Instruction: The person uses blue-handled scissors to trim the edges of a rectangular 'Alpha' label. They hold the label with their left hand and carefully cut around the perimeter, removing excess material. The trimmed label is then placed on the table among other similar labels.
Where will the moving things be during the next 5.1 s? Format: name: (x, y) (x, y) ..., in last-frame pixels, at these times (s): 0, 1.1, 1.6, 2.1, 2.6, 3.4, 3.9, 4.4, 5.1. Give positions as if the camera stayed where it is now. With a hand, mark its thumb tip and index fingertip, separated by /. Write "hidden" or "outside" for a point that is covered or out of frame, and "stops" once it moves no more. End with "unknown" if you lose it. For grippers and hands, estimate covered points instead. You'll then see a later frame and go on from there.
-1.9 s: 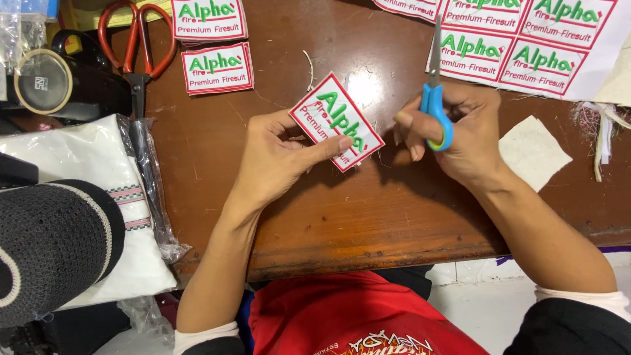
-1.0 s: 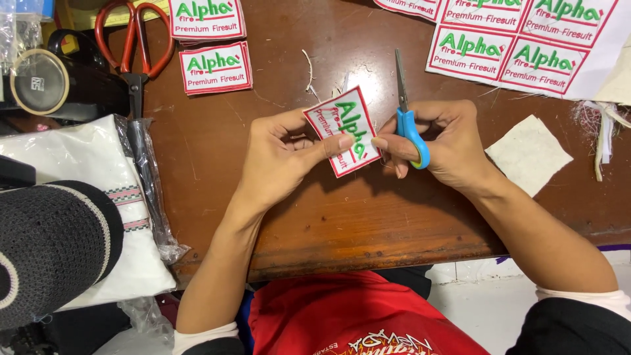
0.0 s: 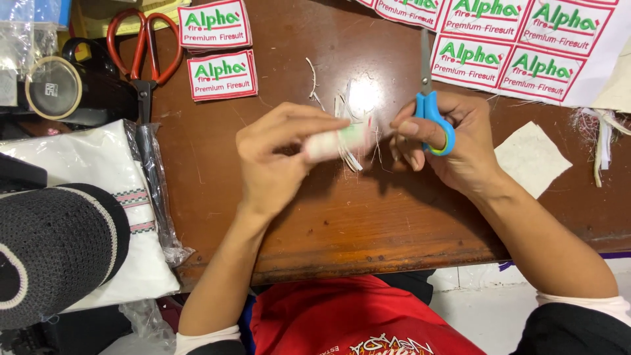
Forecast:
blue-handled scissors: (427, 101) (389, 150) (372, 165) (375, 167) stops
red-bordered Alpha label: (338, 141) (324, 146) (325, 140) (328, 139) (328, 139) (332, 140) stops
left hand: (334, 137)/(339, 125) (343, 128)/(330, 121) (339, 124)/(328, 116) (341, 124)/(330, 119) (341, 124)/(330, 119) (343, 130)/(331, 123) stops
right hand: (399, 124)/(397, 124) (365, 184)/(369, 169) (350, 195)/(363, 186) (351, 191)/(361, 181) (352, 190)/(363, 180) (349, 182)/(358, 175) (351, 190)/(362, 179) stops

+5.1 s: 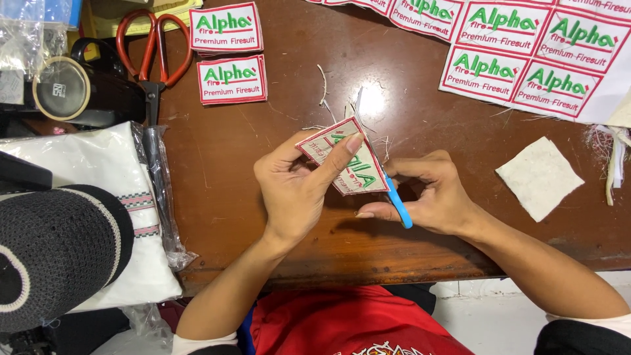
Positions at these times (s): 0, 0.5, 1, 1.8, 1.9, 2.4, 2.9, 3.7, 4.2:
left hand: (357, 142)/(346, 136) (356, 143)/(344, 135) (360, 143)/(348, 135) (353, 142)/(341, 133) (350, 139)/(338, 131) stops

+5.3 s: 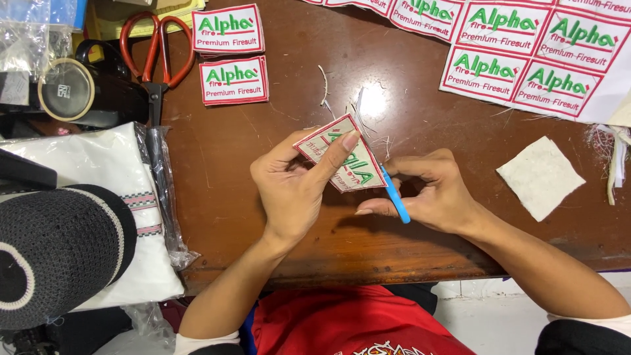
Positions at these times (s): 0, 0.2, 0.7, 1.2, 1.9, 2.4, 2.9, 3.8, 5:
left hand: (351, 142)/(338, 130) (352, 142)/(339, 131) (355, 143)/(342, 131) (356, 141)/(348, 132) (352, 142)/(348, 150) (351, 142)/(351, 155) (350, 145)/(350, 151) (350, 146)/(350, 153) (356, 149)/(355, 158)

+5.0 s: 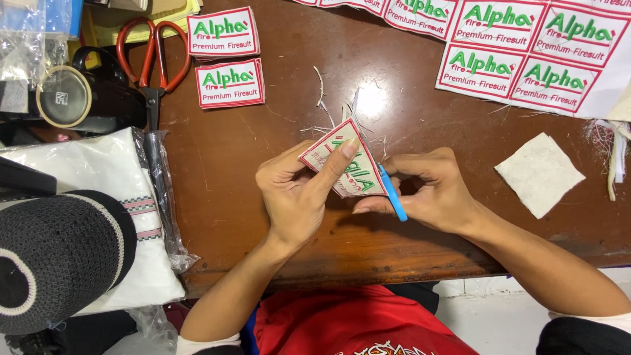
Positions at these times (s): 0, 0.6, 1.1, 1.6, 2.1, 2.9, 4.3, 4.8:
red-bordered Alpha label: (344, 160) (347, 160) (343, 158) (347, 170) stops
left hand: (351, 149)/(351, 159) (354, 150)/(352, 162) (349, 149)/(346, 148) (350, 150)/(346, 141) stops

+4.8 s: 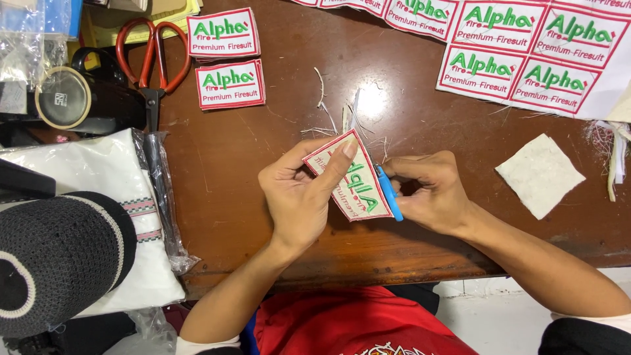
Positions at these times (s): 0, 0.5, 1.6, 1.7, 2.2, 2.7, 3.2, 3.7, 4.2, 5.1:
blue-handled scissors: (382, 177) (381, 176) (384, 173) (387, 166) (429, 138) (421, 151) (427, 146) (436, 129) (455, 110) (424, 158)
red-bordered Alpha label: (349, 176) (350, 176) (353, 177) (352, 176) (350, 139) (352, 141) (364, 127) (358, 129) (374, 150) (380, 148)
left hand: (354, 149)/(346, 140) (354, 150)/(347, 143) (358, 153)/(350, 145) (357, 150)/(349, 142) (357, 160)/(363, 144) (392, 170)/(390, 168) (313, 145)/(326, 105) (363, 147)/(359, 144) (375, 161)/(371, 160) (381, 160)/(377, 159)
right hand: (364, 194)/(384, 193) (362, 197)/(386, 194) (363, 188)/(382, 186) (368, 185)/(383, 183) (398, 164)/(394, 154) (392, 178)/(393, 172) (390, 171)/(393, 159) (397, 147)/(399, 134) (418, 128)/(417, 114) (394, 158)/(404, 154)

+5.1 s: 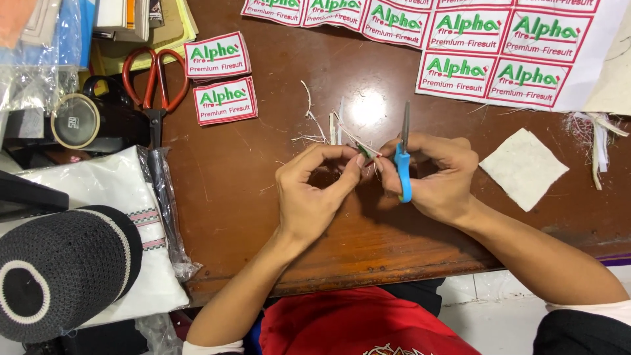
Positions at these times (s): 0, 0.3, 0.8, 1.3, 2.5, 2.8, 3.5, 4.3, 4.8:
blue-handled scissors: (402, 155) (417, 136) (381, 174) (375, 166) (423, 105) (401, 127) (387, 143) (383, 153) (387, 165)
red-bordered Alpha label: (361, 148) (364, 153) (339, 132) (345, 136) (385, 121) (365, 148) (357, 165) (358, 177) (369, 187)
left hand: (362, 159)/(358, 158) (353, 156)/(350, 149) (328, 136)/(330, 129) (339, 142)/(339, 135) (337, 148)/(333, 155) (348, 154)/(343, 122) (339, 143)/(333, 128) (338, 171)/(336, 162) (313, 154)/(318, 158)
right hand: (374, 156)/(383, 152) (388, 144)/(395, 138) (363, 217)/(374, 201) (360, 203)/(367, 193) (394, 121)/(404, 122) (371, 146)/(381, 151) (363, 167)/(378, 173) (367, 176)/(379, 178) (385, 192)/(388, 189)

